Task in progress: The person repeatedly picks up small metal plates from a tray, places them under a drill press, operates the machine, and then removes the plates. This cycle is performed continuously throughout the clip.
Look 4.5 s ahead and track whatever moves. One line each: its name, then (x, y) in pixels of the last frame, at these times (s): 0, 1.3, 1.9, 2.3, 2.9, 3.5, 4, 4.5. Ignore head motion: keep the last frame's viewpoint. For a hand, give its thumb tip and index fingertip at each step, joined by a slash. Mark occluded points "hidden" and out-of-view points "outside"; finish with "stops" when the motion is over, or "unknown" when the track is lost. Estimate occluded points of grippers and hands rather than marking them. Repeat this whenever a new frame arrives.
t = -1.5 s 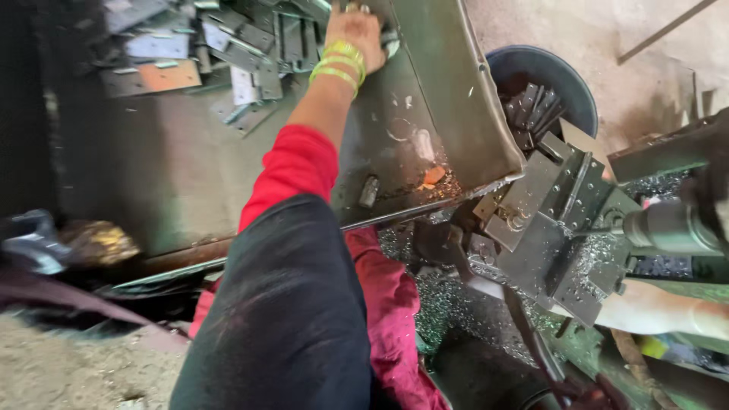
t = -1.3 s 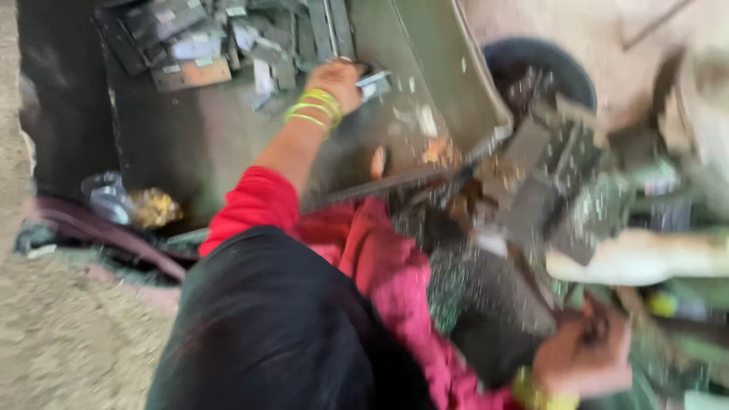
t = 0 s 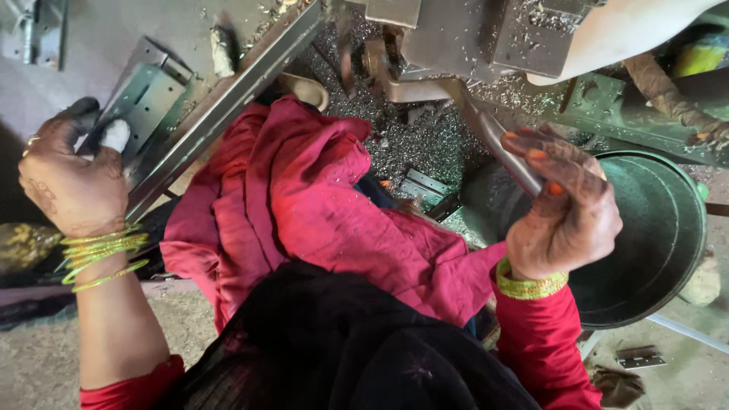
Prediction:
bent metal feed lever: (478, 123) (443, 137) (444, 128) (441, 132) (437, 120) (455, 141) (451, 122) (450, 113)
steel hinge plate: (128, 108) outside outside outside outside outside outside outside
steel hinge plate: (154, 91) (111, 95) stops
left hand: (116, 136)/(95, 114) (437, 20)/(433, 21) outside outside outside outside (431, 25)/(421, 26) outside
right hand: (552, 190)/(544, 160) (440, 175)/(460, 164) (444, 166)/(455, 162) (435, 168)/(453, 155) (434, 165)/(459, 158) (487, 124)/(520, 92) (452, 138)/(475, 109) (445, 152)/(463, 147)

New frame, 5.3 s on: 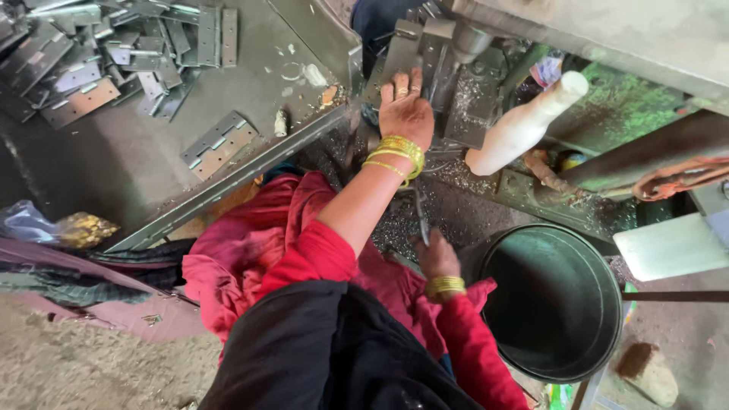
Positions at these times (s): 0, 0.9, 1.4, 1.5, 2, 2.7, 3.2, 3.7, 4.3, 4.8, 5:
bent metal feed lever: (419, 207) (427, 191) (428, 191) (429, 191) (426, 195) (424, 212) (420, 211) (421, 215) (426, 201) (428, 197) (429, 196)
steel hinge plate: (219, 145) (225, 135) (223, 143) (217, 139) (266, 103) (424, 111) (425, 102) (428, 86) (435, 61) (434, 67) (424, 128)
left hand: (420, 105)/(413, 91) (235, 142)/(218, 119) (219, 138)/(193, 108) (212, 139)/(187, 121) (255, 106)/(251, 94) (419, 139)/(416, 137) (411, 140)/(410, 139) (425, 111)/(426, 107) (424, 87)/(420, 87) (421, 112)/(418, 108) (403, 152)/(406, 138)
right hand: (416, 234)/(431, 235) (459, 188)/(464, 183) (457, 190)/(464, 183) (456, 192)/(463, 185) (448, 198)/(453, 190) (423, 230)/(436, 223) (420, 234)/(432, 236) (416, 240)/(426, 242) (424, 237)/(433, 238) (432, 219)/(453, 209) (445, 188)/(457, 171)

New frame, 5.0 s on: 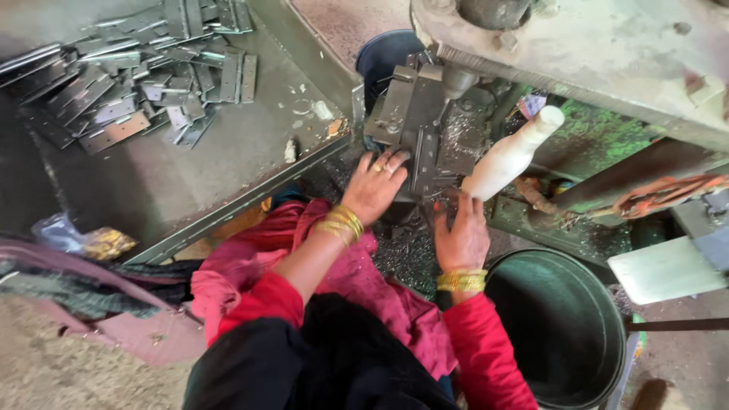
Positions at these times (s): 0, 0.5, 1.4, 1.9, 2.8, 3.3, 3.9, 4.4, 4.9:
bent metal feed lever: (426, 219) (434, 221) (420, 234) (420, 234) (419, 239) (425, 208) stops
steel hinge plate: (419, 157) (424, 132) (425, 131) (429, 116) (434, 94) (427, 98) stops
steel hinge plate: hidden hidden hidden hidden hidden hidden (233, 83) (265, 145) (405, 132)
left hand: (401, 180)/(404, 167) (436, 151)/(431, 145) (416, 157)/(412, 158) (419, 145)/(416, 150) (423, 119)/(416, 111) (317, 154)/(312, 146) (267, 93)/(234, 76) (260, 159)/(244, 140) (390, 148)/(391, 133)
right hand: (441, 212)/(451, 196) (446, 210)/(454, 197) (418, 258)/(431, 261) (417, 257)/(431, 257) (414, 262)/(428, 261) (457, 201)/(465, 193) (464, 205)/(471, 200) (448, 190)/(456, 184) (446, 193)/(454, 187)

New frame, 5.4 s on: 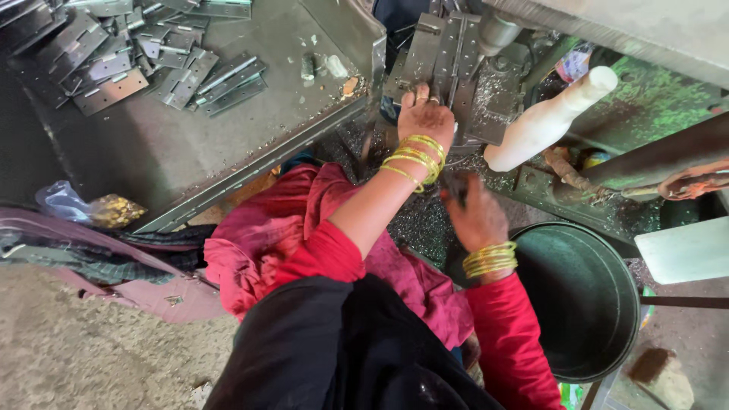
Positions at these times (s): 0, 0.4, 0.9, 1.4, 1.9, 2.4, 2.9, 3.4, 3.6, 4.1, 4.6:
bent metal feed lever: (445, 184) (440, 199) (439, 195) (444, 199) (443, 193) (456, 198) (443, 188) (444, 195) (435, 204) (432, 203) (440, 198)
steel hinge plate: (449, 102) (450, 92) (454, 72) (454, 54) (453, 68) (470, 82) (449, 94) (448, 94) (448, 90) (446, 92) (455, 76)
left hand: (438, 119)/(431, 120) (434, 130)/(432, 125) (438, 111)/(435, 109) (442, 97)/(438, 91) (441, 113)/(444, 86) (480, 105)/(483, 94) (440, 123)/(436, 120) (441, 123)/(436, 127) (439, 124)/(433, 131) (429, 123)/(424, 127) (446, 104)/(440, 111)
right hand: (446, 198)/(463, 186) (437, 225)/(452, 222) (438, 225)/(453, 226) (437, 229)/(449, 229) (448, 210)/(472, 198) (471, 183)/(487, 170) (445, 209)/(460, 198) (437, 222)/(452, 224) (429, 226)/(442, 228) stops

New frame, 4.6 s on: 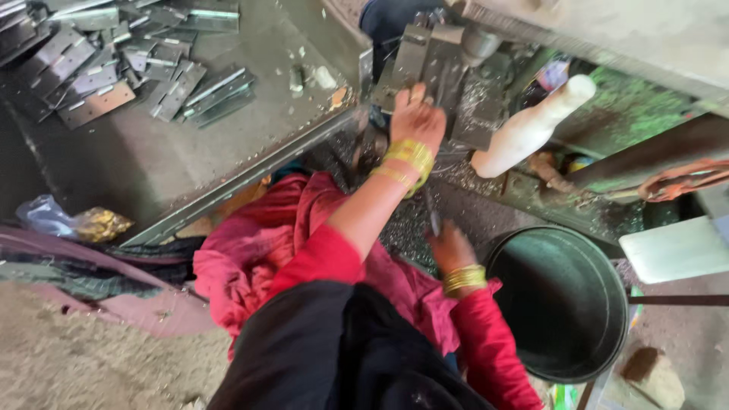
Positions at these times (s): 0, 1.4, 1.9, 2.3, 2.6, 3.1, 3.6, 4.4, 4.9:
bent metal feed lever: (431, 205) (430, 184) (432, 189) (443, 195) (436, 197) (433, 197) (424, 214) stops
steel hinge plate: (442, 85) (440, 67) (440, 67) (440, 67) (440, 67) (440, 67) hidden hidden hidden
steel hinge plate: (216, 90) (228, 84) (245, 90) (421, 122) (425, 121) (430, 121) (433, 98) (443, 72) (443, 56)
steel hinge plate: (222, 104) (228, 99) (244, 132) stops
left hand: (434, 113)/(428, 120) (238, 95)/(215, 73) (240, 113)/(237, 88) (425, 150)/(428, 123) (428, 158)/(432, 129) (424, 155)/(419, 152) (417, 133)/(416, 132) (432, 104)/(426, 100) (432, 88)/(426, 82)
right hand: (423, 235)/(438, 235) (465, 177)/(484, 168) (458, 178)/(475, 163) (457, 182)/(481, 170) (450, 196)/(463, 181) (436, 207)/(450, 192) (420, 239)/(433, 240) (424, 233)/(437, 235) (416, 239)/(430, 241)

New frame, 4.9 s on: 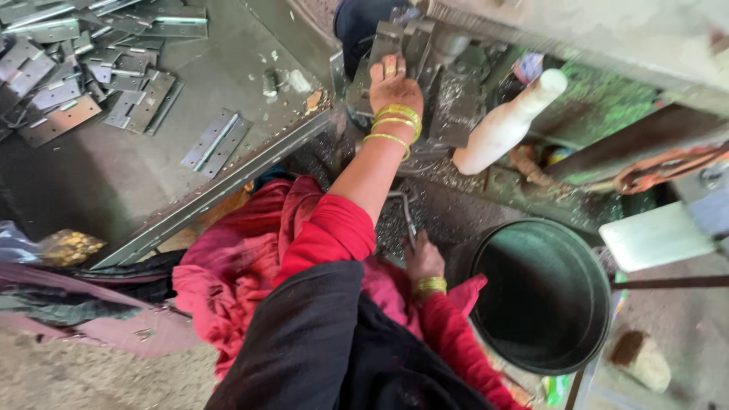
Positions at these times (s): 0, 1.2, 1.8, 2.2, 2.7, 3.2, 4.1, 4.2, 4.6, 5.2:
bent metal feed lever: (407, 214) (422, 196) (424, 201) (417, 194) (405, 211) (411, 210) (407, 207) (413, 202) (413, 210) (411, 189)
steel hinge plate: (417, 55) (439, 117) (409, 123) (406, 106) (407, 101) (411, 88) (417, 69) (418, 68) (407, 52) (412, 61)
left hand: (409, 86)/(402, 81) (421, 146)/(428, 117) (394, 131)/(388, 109) (394, 145)/(389, 138) (391, 134)/(391, 129) (399, 114)/(393, 95) (401, 100)/(393, 81) (401, 107)/(395, 99) (405, 99)/(404, 88) (241, 139)/(211, 114)
right hand: (402, 239)/(417, 240) (438, 191)/(447, 177) (438, 189)/(447, 176) (429, 193)/(438, 180) (399, 237)/(413, 237) (407, 228)/(423, 229) (406, 236)/(417, 234) (412, 231)/(428, 229) (410, 236)/(423, 236) (441, 183)/(451, 172)

